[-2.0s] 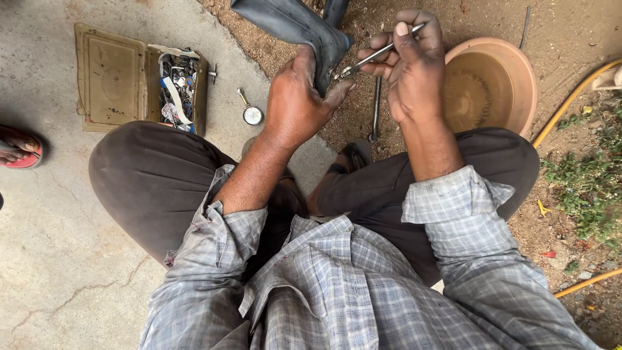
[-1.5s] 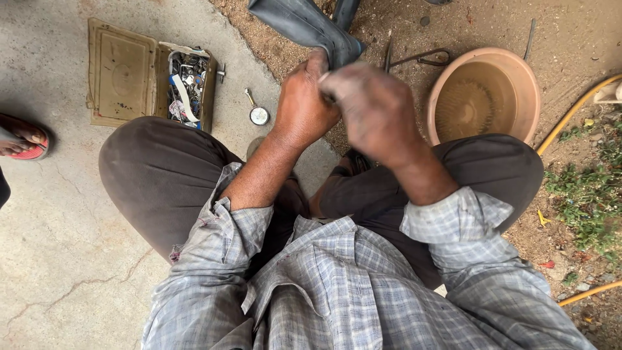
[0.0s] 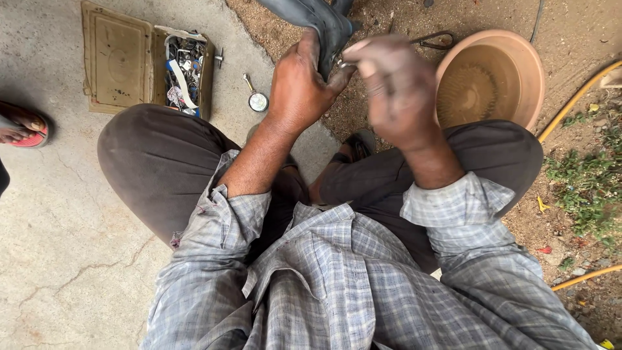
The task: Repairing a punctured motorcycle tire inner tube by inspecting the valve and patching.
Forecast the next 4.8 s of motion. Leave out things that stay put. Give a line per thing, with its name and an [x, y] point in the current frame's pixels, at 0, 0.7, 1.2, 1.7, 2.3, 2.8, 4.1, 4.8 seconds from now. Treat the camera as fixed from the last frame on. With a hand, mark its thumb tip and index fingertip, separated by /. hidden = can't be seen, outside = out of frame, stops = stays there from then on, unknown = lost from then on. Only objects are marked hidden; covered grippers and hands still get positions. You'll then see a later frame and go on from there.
small silver open-end wrench: [348, 63] [380, 46] [399, 39] [376, 46] [409, 37] [383, 41] [381, 42] [390, 38]
left hand: [345, 75]/[320, 36] [352, 78]/[325, 35] [359, 74]/[328, 36] [359, 76]/[329, 37] [355, 75]/[325, 40] stops
right hand: [357, 70]/[349, 62] [390, 30]/[390, 16] [430, 15]/outside [395, 25]/[389, 16] [418, 27]/[420, 12] [397, 21]/[395, 9] [398, 19]/[395, 7] [414, 15]/outside

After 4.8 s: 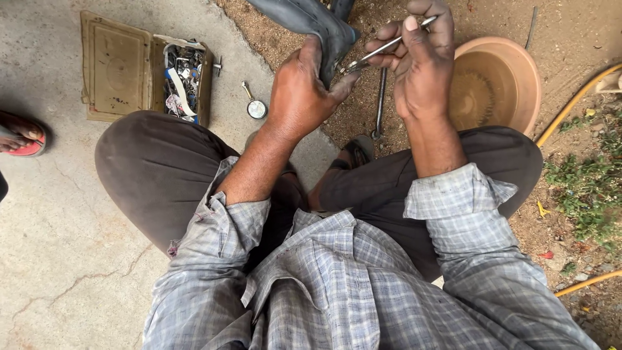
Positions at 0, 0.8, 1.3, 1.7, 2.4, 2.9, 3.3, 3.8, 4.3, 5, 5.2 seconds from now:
small silver open-end wrench: [389, 45] [400, 44] [379, 48] [392, 55] [377, 50] [396, 56] [370, 69] [357, 82] [364, 82] [359, 81] [358, 82]
small metal valve nut: hidden [341, 71] [339, 71] [338, 71] [339, 69] [339, 68] [342, 60] stops
left hand: [354, 80]/[324, 44] [351, 82]/[323, 44] [352, 82]/[324, 43] [350, 81]/[321, 44] [355, 84]/[326, 44] [351, 78]/[318, 40] [332, 70]/[318, 45] [333, 68]/[320, 54] [332, 67]/[320, 60] stops
right hand: [413, 22]/[414, 7] [416, 29]/[420, 15] [390, 30]/[388, 17] [409, 39]/[411, 26] [397, 26]/[393, 14] [398, 45]/[402, 31] [361, 56]/[365, 67] [344, 70]/[349, 55] [342, 68]/[354, 52] [342, 71]/[350, 55] [344, 70]/[353, 62]

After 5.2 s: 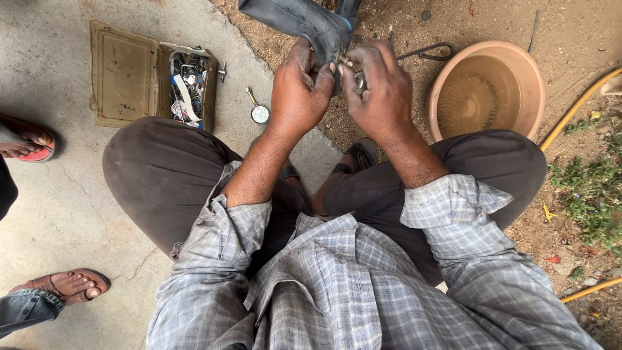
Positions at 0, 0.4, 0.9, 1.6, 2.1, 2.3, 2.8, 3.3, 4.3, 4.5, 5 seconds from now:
black rubber inner tube: [315, 24] [314, 24] [314, 23] [312, 23] [313, 24] [312, 26] [309, 21] [310, 15] [305, 11] [321, 13] [314, 23]
small silver open-end wrench: [360, 83] [359, 84] [361, 80] [357, 83] [357, 87] [363, 82] [365, 80] [360, 80] [346, 89] [367, 77] [370, 82]
left hand: [331, 67]/[318, 61] [329, 65]/[318, 58] [329, 65]/[316, 59] [328, 65]/[316, 58] [328, 64]/[317, 53] [327, 67]/[316, 58] [327, 65]/[318, 54] [332, 59]/[321, 41] [335, 53]/[314, 28] [333, 59]/[318, 30] [331, 62]/[322, 42]
right hand: [345, 71]/[354, 62] [343, 68]/[352, 54] [345, 68]/[354, 60] [343, 70]/[351, 54] [341, 71]/[347, 54] [344, 69]/[352, 57] [340, 70]/[352, 51] [347, 68]/[351, 50] [349, 73]/[345, 61] [351, 64]/[357, 47] [348, 68]/[359, 47]

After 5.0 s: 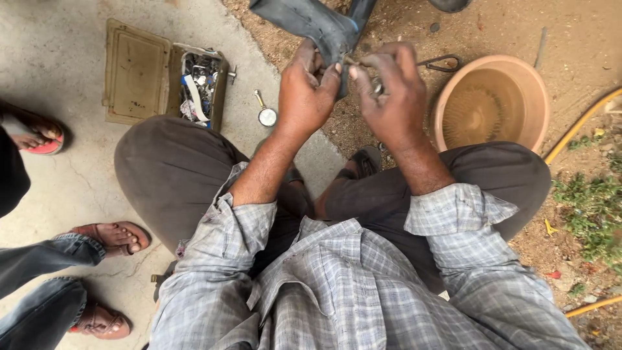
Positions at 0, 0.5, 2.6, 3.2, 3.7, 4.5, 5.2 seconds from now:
black rubber inner tube: [324, 27] [324, 26] [283, 34] [279, 21] [325, 20] [341, 29] [290, 55]
small silver open-end wrench: [377, 87] [377, 88] [297, 117] [303, 126] [312, 144] stops
small metal valve nut: [351, 61] [351, 61] hidden [270, 11] [344, 42] [362, 52] hidden
left hand: [339, 66]/[331, 46] [337, 66]/[328, 49] [252, 11]/[247, 14] [264, 15]/[263, 2] [332, 55]/[330, 22] [340, 62]/[340, 31] [266, 39]/[264, 36]
right hand: [356, 73]/[368, 53] [354, 75]/[366, 52] [291, 122]/[298, 116] [304, 132]/[306, 124] [352, 62]/[359, 43] [365, 58]/[372, 50] [299, 110]/[296, 108]

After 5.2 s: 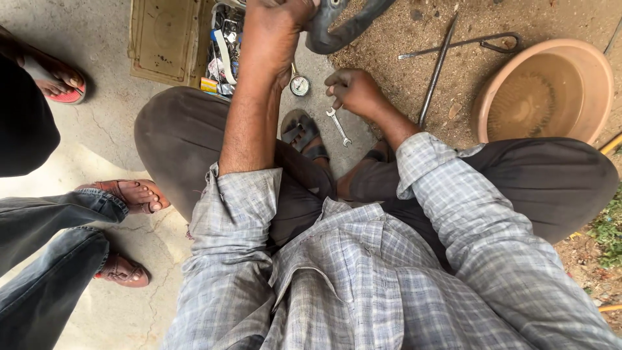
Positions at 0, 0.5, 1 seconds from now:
black rubber inner tube: [336, 25] [346, 15] [437, 20]
left hand: [312, 5]/[309, 1] [310, 17]/[311, 12] unknown
right hand: [332, 87]/[329, 86] [333, 65]/[339, 38] [457, 69]/[440, 62]

